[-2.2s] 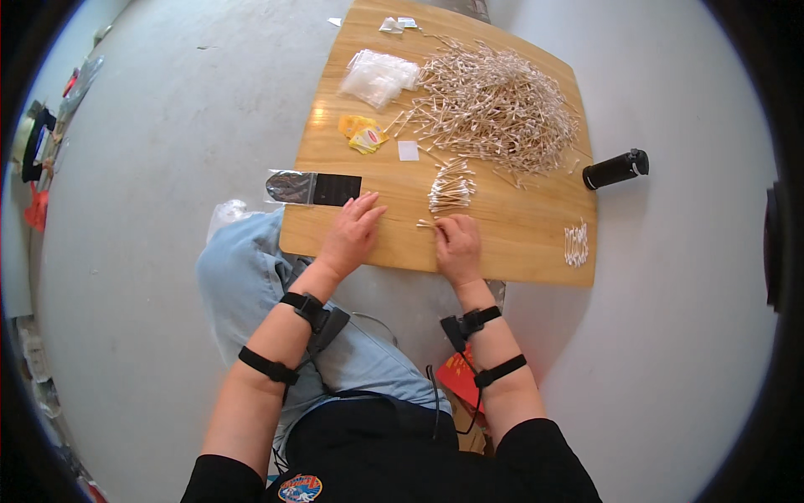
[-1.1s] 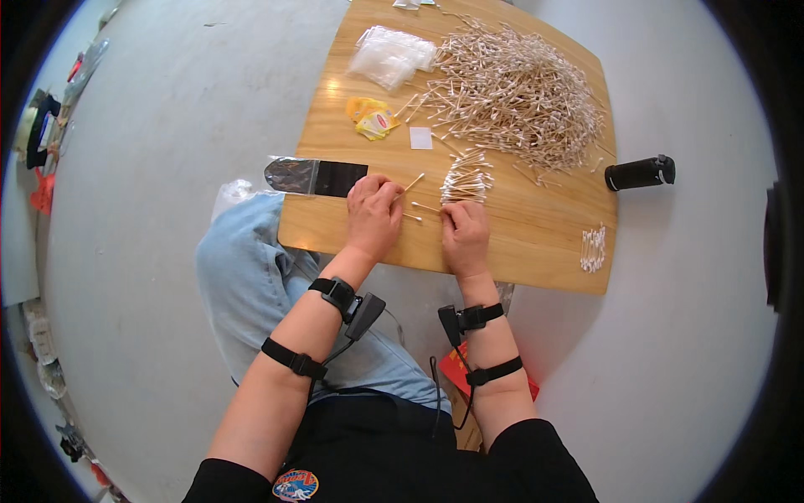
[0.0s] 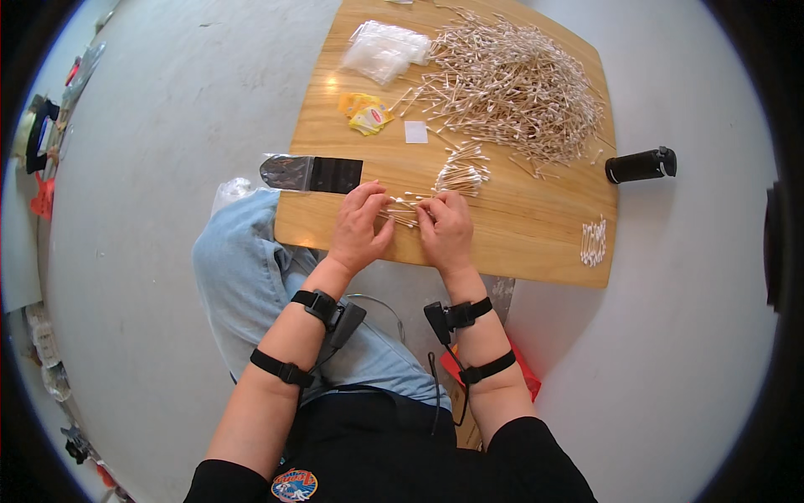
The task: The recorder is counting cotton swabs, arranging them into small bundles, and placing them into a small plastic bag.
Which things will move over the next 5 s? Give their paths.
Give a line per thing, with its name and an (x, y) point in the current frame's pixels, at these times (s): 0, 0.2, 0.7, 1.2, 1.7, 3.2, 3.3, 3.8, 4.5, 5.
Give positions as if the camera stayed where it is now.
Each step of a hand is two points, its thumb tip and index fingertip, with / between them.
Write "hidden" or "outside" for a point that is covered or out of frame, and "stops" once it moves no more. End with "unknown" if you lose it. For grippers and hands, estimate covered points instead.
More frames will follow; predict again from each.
left hand: (392, 219)/(388, 201) (400, 218)/(399, 195) (397, 213)/(395, 201) (408, 231)/(405, 201) (404, 225)/(394, 192) (403, 220)/(393, 183) (403, 219)/(392, 180) (404, 216)/(400, 180) (399, 229)/(396, 200) (393, 227)/(386, 191)
right hand: (421, 210)/(424, 209) (435, 199)/(437, 198) (425, 218)/(427, 214) (453, 199)/(460, 194) (426, 210)/(431, 207) (430, 201)/(432, 199) (448, 194)/(451, 192) (427, 200)/(429, 195) (398, 231)/(415, 192) (396, 229)/(412, 190)

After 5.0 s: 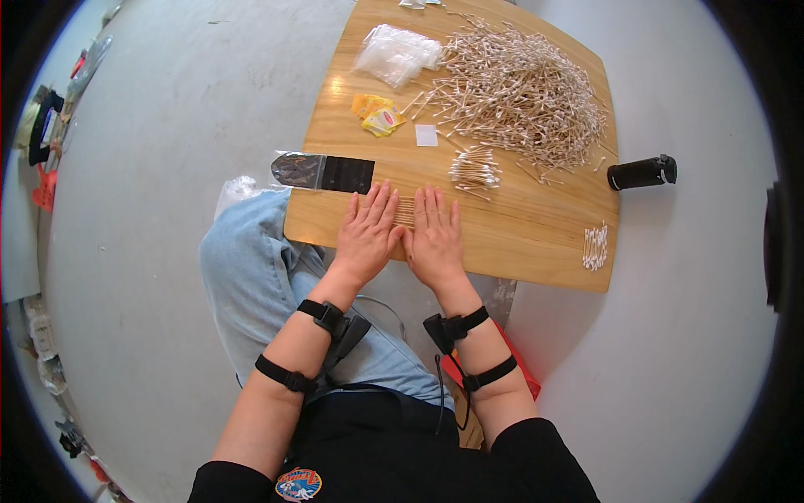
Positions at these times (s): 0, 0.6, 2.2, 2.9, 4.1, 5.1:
right hand: (404, 230)/(420, 193) (404, 226)/(409, 191) (448, 199)/(449, 197) (437, 234)/(439, 216) (404, 225)/(417, 190) (435, 224)/(426, 220)

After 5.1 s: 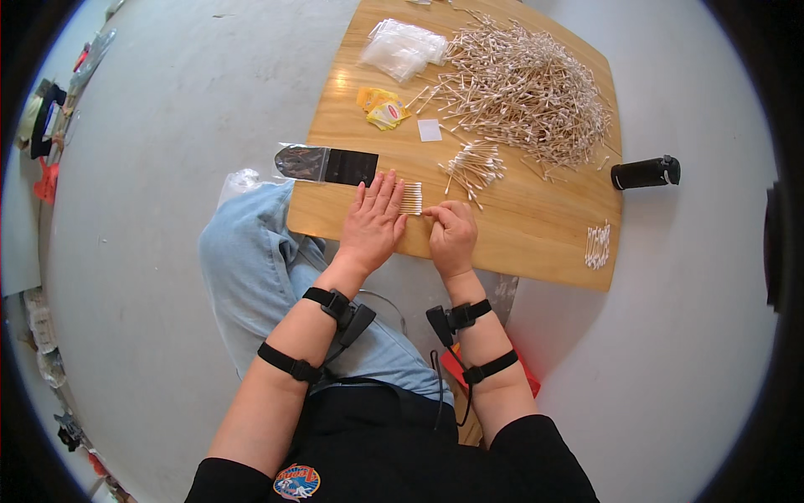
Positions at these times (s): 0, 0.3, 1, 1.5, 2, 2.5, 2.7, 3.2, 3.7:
right hand: (437, 218)/(429, 214) (438, 217)/(429, 214) (437, 217)/(427, 211) (437, 217)/(427, 206) (437, 215)/(426, 201) (435, 212)/(424, 197) (435, 211)/(424, 197) (414, 219)/(417, 185) (406, 213)/(416, 178)

